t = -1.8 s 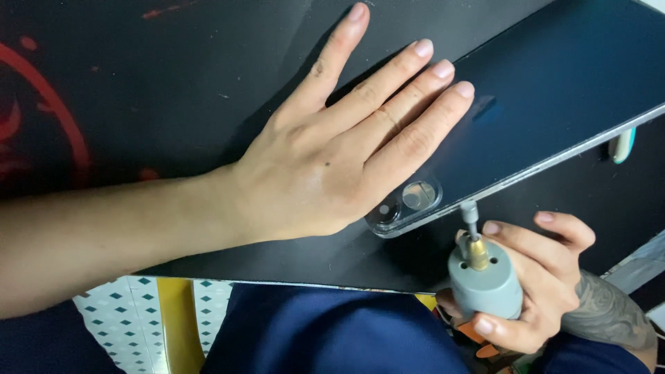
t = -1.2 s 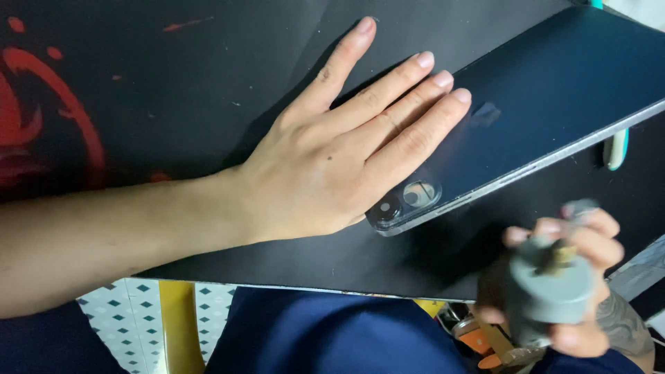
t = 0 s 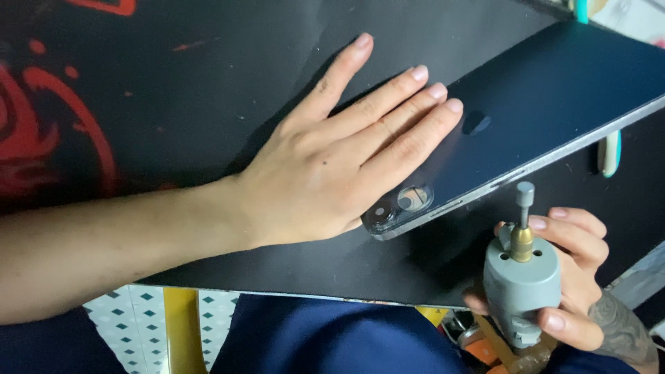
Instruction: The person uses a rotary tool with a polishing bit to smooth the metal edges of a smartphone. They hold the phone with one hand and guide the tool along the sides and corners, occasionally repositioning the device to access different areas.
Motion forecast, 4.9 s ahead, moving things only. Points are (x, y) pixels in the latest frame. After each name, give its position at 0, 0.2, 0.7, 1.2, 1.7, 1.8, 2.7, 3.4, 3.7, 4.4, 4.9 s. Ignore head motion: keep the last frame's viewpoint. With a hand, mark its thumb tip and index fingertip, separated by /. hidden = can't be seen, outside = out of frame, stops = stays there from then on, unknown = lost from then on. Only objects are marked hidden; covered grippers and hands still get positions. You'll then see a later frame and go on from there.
dark blue smartphone with metal edges: (509, 125) (512, 128) (508, 129) (509, 125) (511, 123) (512, 122) (507, 121) (506, 122) (505, 122) (536, 122) (532, 109)
gray rotary tool with polishing bit: (522, 280) (519, 282) (515, 270) (467, 276) (506, 262) (498, 266) (496, 265) (500, 263) (501, 264) (550, 286) (561, 276)
left hand: (409, 144)/(452, 109) (401, 150)/(450, 114) (405, 148)/(451, 114) (401, 143)/(452, 110) (395, 144)/(455, 108) (398, 145)/(455, 109) (390, 140)/(452, 107) (387, 140)/(452, 107) (386, 141)/(449, 108) (415, 171)/(467, 109) (428, 167)/(473, 98)
right hand: (472, 303)/(546, 309) (466, 304)/(537, 316) (450, 296)/(510, 309) (433, 299)/(476, 315) (446, 291)/(506, 300) (442, 297)/(499, 307) (444, 288)/(500, 303) (445, 290)/(504, 302) (444, 291)/(504, 304) (493, 328)/(574, 327) (520, 331)/(603, 321)

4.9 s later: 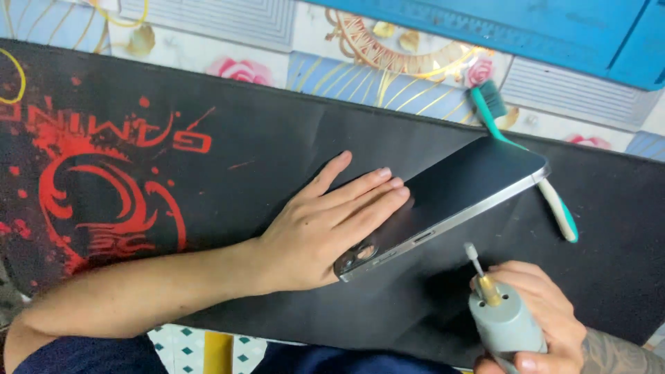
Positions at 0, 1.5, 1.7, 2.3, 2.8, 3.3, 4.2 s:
dark blue smartphone with metal edges: (439, 199) (452, 199) (453, 201) (451, 202) (452, 207) stops
left hand: (378, 237)/(401, 193) (393, 246)/(410, 194) (392, 241)/(410, 194) (391, 244)/(409, 194) (394, 260)/(414, 203) stops
right hand: (483, 372)/(527, 358) (489, 372)/(533, 354) outside/(532, 355) outside/(533, 357) outside/(540, 363) stops

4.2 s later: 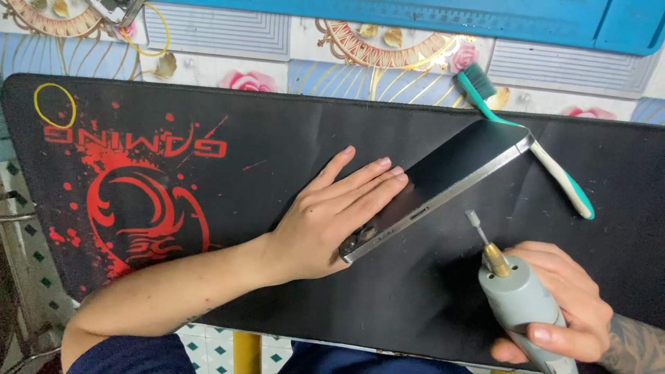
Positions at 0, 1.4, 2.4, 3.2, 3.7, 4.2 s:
gray rotary tool with polishing bit: (517, 299) (537, 313) (526, 280) (500, 306) (523, 270) (483, 283)
left hand: (390, 241)/(400, 182) (391, 217)/(397, 181) (387, 205)/(400, 179) (392, 222)/(398, 181) stops
right hand: (500, 355)/(535, 328) (527, 363)/(506, 284) (511, 342)/(504, 287) (485, 358)/(518, 330) (521, 335)/(525, 251) (475, 341)/(497, 310)

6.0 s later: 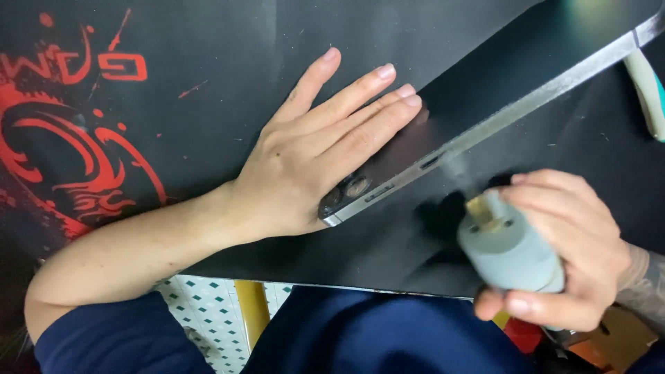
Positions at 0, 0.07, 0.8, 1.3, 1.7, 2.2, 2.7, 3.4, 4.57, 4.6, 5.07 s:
dark blue smartphone with metal edges: (480, 109) (480, 107) (478, 111) (479, 109) (464, 117) (470, 121) (459, 109) (479, 116) (454, 99) (457, 98) (466, 100)
gray rotary tool with polishing bit: (510, 249) (511, 248) (506, 256) (530, 240) (574, 234) outside (645, 169) (597, 243) (534, 255) (528, 251) (493, 191)
left hand: (393, 178)/(408, 106) (393, 180)/(408, 106) (388, 179)/(408, 108) (390, 184)/(407, 108) (360, 179)/(411, 119) (381, 182)/(426, 116) (407, 166)/(439, 93) (424, 175)/(459, 118) (411, 158)/(442, 102) (413, 159)/(444, 103) (415, 167)/(447, 116)
right hand: (484, 313)/(528, 294) (478, 315)/(511, 302) (483, 314)/(512, 288) (487, 306)/(546, 286) (504, 275)/(587, 261) (587, 207)/outside (561, 210)/outside (560, 317)/(607, 298) (501, 308)/(537, 294) (500, 297)/(536, 253) (482, 254)/(504, 166)

